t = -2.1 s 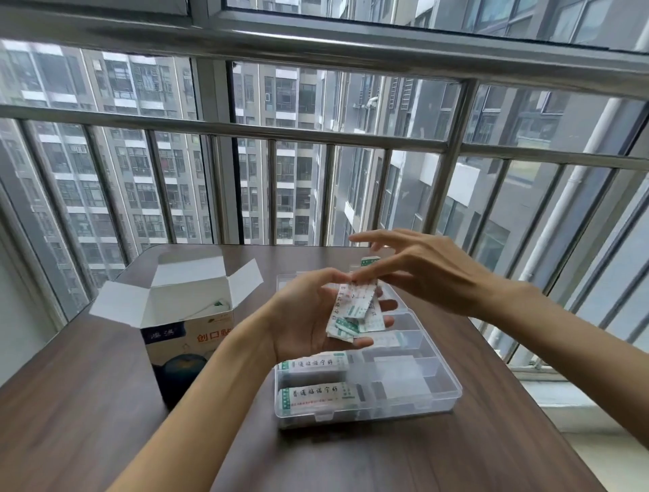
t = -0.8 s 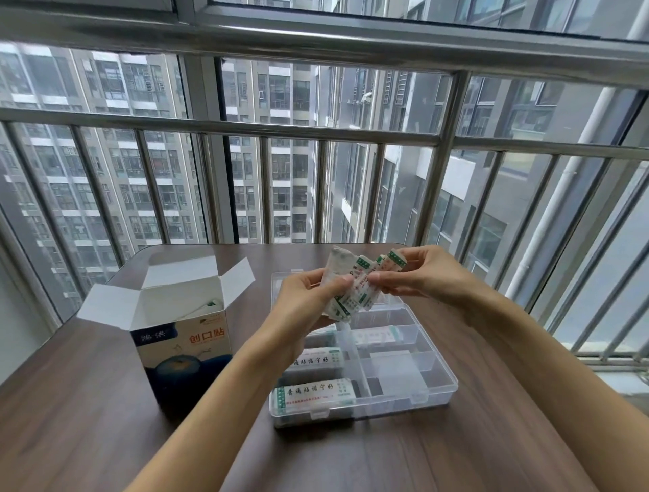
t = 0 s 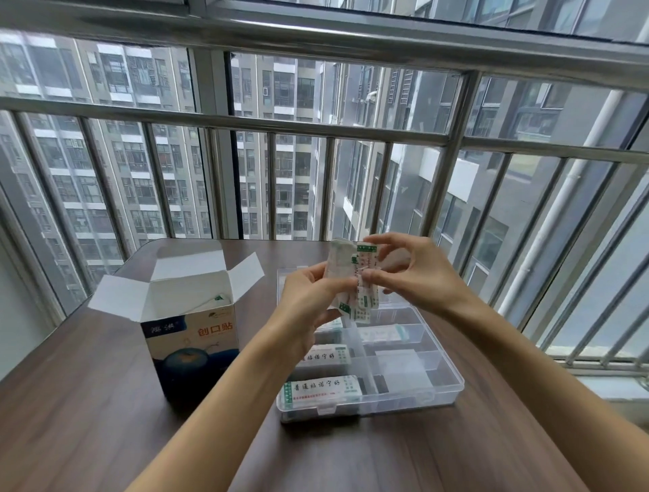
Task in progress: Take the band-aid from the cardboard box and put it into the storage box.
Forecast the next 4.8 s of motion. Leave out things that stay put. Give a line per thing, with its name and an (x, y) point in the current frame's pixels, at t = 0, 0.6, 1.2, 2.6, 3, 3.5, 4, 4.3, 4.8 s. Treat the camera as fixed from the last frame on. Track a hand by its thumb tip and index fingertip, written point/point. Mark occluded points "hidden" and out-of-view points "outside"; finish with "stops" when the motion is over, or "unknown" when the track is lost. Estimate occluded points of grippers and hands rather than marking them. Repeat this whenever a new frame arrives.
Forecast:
small bunch of wrapped band-aids: (366, 278) (395, 290) (385, 306) (383, 332) (383, 332) (383, 332) hidden hidden hidden
single wrapped band-aid: (342, 270) (322, 268) (324, 270) (356, 287) (368, 274) (386, 299) (373, 321) (372, 321) (376, 340)
left hand: (361, 278)/(365, 266) (330, 262)/(343, 259) (330, 267)/(343, 262) (363, 290)/(372, 291) (359, 281)/(375, 286) (372, 298)/(375, 283) (374, 326)/(365, 312) (372, 322)/(361, 314) (369, 335)/(358, 324)
right hand: (359, 271)/(362, 236) (409, 290)/(402, 274) (394, 302)/(392, 305) (353, 275)/(353, 282) (384, 266)/(365, 263) (388, 299)/(384, 288) (377, 312)/(372, 307) (371, 315)/(372, 315) (375, 329)/(360, 330)

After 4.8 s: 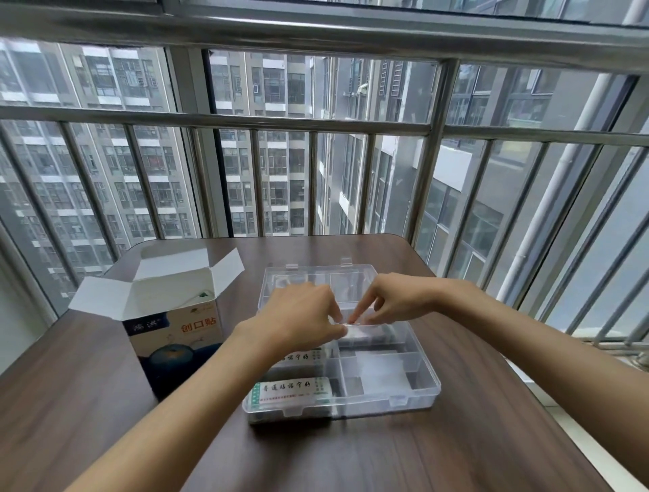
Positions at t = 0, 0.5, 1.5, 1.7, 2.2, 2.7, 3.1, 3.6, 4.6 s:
open cardboard band-aid box: (172, 325) (172, 325) (172, 325) (172, 325) (172, 325) (172, 325) (172, 325) (164, 320) (148, 304)
single wrapped band-aid: (360, 329) (368, 332) (368, 312) (371, 313) (374, 325) (373, 324) stops
left hand: (353, 324)/(343, 314) (355, 338)/(338, 322) (365, 331)/(345, 314) (365, 330)/(344, 315) (364, 329)/(343, 320) (367, 326)/(344, 307) (153, 255)/(155, 244) (122, 309)/(133, 319) (104, 317)/(64, 279)
right hand: (359, 319)/(346, 320) (367, 317)/(375, 315) (400, 311)/(395, 304) (399, 301)/(409, 303) (381, 315)/(371, 315) (367, 306)/(373, 301) (272, 275)/(266, 258) (191, 344)/(169, 346) (154, 307)/(153, 310)

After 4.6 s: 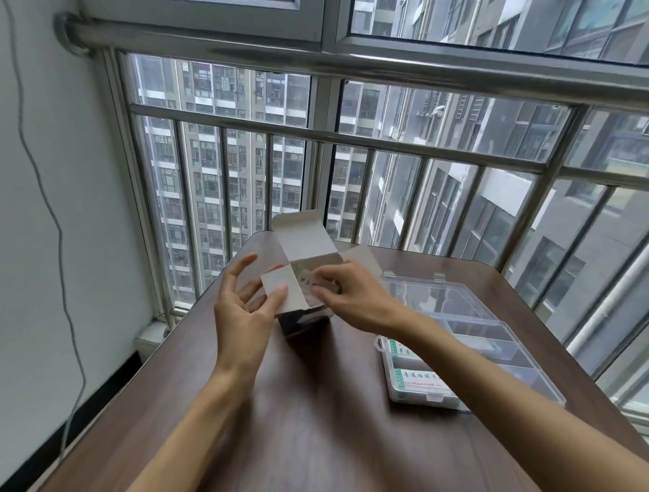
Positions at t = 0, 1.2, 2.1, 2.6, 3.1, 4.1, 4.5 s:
small bunch of wrapped band-aids: (312, 283) (478, 294) (490, 287) (492, 306) (469, 329) (458, 326) (456, 327)
left hand: (284, 287)/(263, 253) (465, 288)/(457, 282) (470, 286)/(465, 289) (466, 305)/(460, 290) (425, 308)/(436, 312) (449, 317)/(435, 315) (443, 309)/(431, 311)
right hand: (312, 287)/(306, 289) (471, 294)/(464, 297) (486, 283)/(481, 268) (487, 307)/(468, 297) (466, 330)/(457, 329) (445, 318)/(441, 315) (468, 321)/(481, 324)

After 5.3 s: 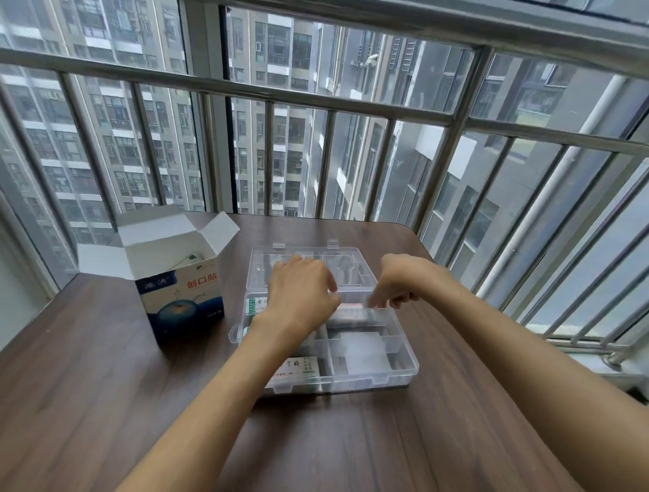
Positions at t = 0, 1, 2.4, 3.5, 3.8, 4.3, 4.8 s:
open cardboard band-aid box: (177, 283) (168, 289) (154, 282) (167, 293) stops
small bunch of wrapped band-aids: hidden hidden hidden (215, 251) (297, 264) (346, 244) (339, 252)
left hand: (339, 281)/(337, 280) (118, 269)/(112, 259) (161, 322)/(131, 260) (103, 199)/(111, 192) (277, 256)/(284, 250) (312, 224)/(333, 242) (316, 228)/(325, 251)
right hand: (370, 304)/(387, 306) (152, 287)/(167, 283) (172, 287)/(189, 294) (224, 261)/(202, 249) (305, 274)/(289, 260) (346, 249)/(339, 235) (335, 250)/(330, 241)

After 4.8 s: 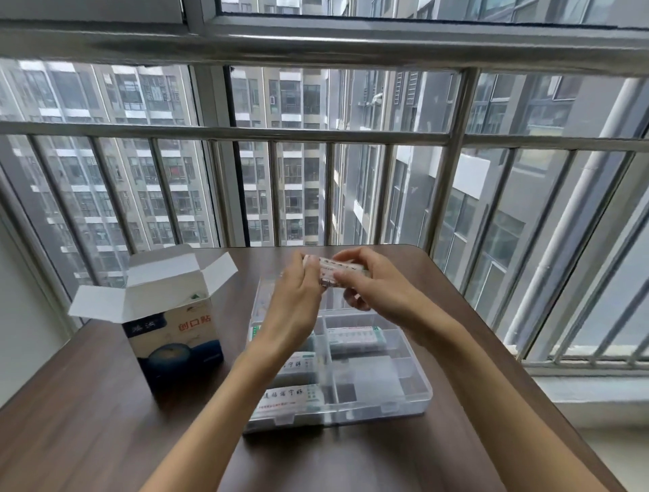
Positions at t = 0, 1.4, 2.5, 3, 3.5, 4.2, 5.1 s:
open cardboard band-aid box: (169, 325) (169, 325) (169, 325) (150, 312) (162, 314) (170, 305) (174, 302)
small bunch of wrapped band-aids: (336, 271) (355, 329) hidden (356, 333) stops
small bunch of wrapped band-aids: hidden hidden hidden (149, 321) (159, 337) (150, 313) (297, 278)
left hand: (312, 249)/(323, 272) (348, 316)/(351, 318) (152, 271)/(130, 260) (112, 296)/(121, 307) (99, 308)/(142, 304) (107, 286)/(136, 294) (290, 274)/(293, 262)
right hand: (333, 270)/(329, 262) (356, 328)/(364, 315) (233, 308)/(218, 252) (190, 339)/(189, 338) (178, 320)/(176, 325) (169, 302)/(169, 302) (298, 282)/(286, 288)

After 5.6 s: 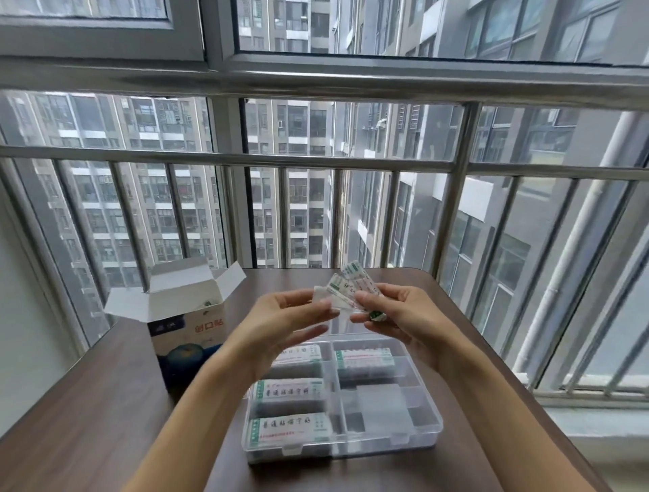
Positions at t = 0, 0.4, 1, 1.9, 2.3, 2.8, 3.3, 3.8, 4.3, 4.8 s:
small bunch of wrapped band-aids: (353, 291) (376, 266) (355, 292) (354, 312) (342, 297) (332, 305) (340, 327) (349, 289) (365, 324) (358, 351)
left hand: (333, 304)/(337, 298) (321, 309)/(327, 306) (324, 325)/(337, 314) (321, 325)/(334, 312) (294, 256)/(302, 256) (311, 281)/(326, 297) (327, 295)/(342, 310) (341, 265)/(348, 287) (356, 309)/(354, 307) (349, 343)/(353, 344)
right hand: (352, 295)/(347, 290) (369, 271)/(367, 258) (354, 297)/(338, 291) (363, 279)/(328, 318) (339, 299)/(331, 300) (338, 305)/(322, 290) (338, 324)/(324, 325) (362, 270)/(349, 285) (374, 329)/(356, 313) (368, 343)/(358, 343)

